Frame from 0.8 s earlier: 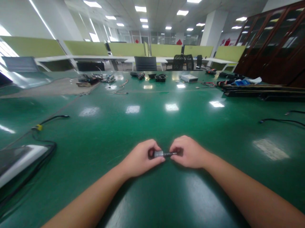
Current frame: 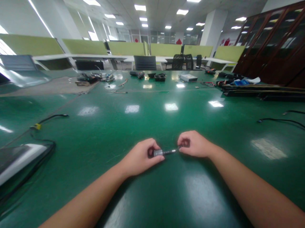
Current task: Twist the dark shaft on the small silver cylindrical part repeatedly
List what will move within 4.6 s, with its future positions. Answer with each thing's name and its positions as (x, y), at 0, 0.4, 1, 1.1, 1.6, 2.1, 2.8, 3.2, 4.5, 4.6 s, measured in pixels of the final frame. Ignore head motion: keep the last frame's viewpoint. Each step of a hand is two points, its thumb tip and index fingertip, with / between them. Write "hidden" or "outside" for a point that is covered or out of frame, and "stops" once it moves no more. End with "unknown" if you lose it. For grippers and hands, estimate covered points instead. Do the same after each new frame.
right hand: (181, 150)/(180, 148) (180, 153)/(178, 151) (165, 160)/(164, 157) (167, 160)/(164, 157) (167, 157)/(164, 156) (167, 158)/(166, 156) (169, 158)/(167, 156) (172, 158)/(170, 156) (179, 155)/(177, 154) (172, 157)/(171, 155)

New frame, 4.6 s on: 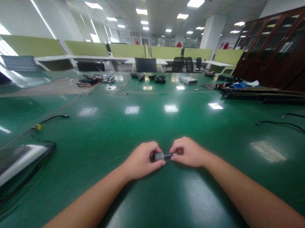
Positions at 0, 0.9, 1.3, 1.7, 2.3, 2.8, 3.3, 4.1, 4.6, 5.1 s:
right hand: (172, 160)/(171, 157) (169, 161)/(167, 159) (171, 161)/(168, 159) (173, 161)/(170, 159) (174, 160)/(174, 157) (182, 154)/(180, 153) (177, 158)/(176, 157) (170, 160)/(166, 158) stops

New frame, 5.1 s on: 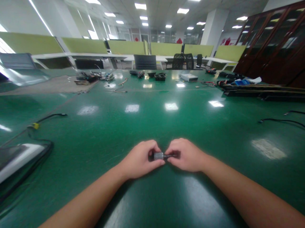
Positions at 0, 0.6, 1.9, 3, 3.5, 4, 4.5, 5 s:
right hand: (169, 160)/(166, 159) (173, 159)/(169, 159) (182, 155)/(180, 154) (168, 160)/(166, 157) (168, 162)/(166, 158) (169, 160)/(168, 158) (171, 160)/(169, 158) (171, 160)/(172, 158)

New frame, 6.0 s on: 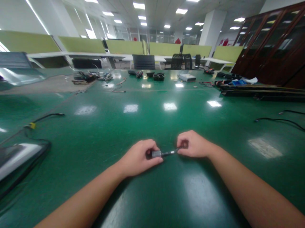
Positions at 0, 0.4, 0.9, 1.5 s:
right hand: (180, 152)/(180, 150) (167, 156)/(169, 156) (174, 152)/(170, 150) (163, 157)/(159, 148)

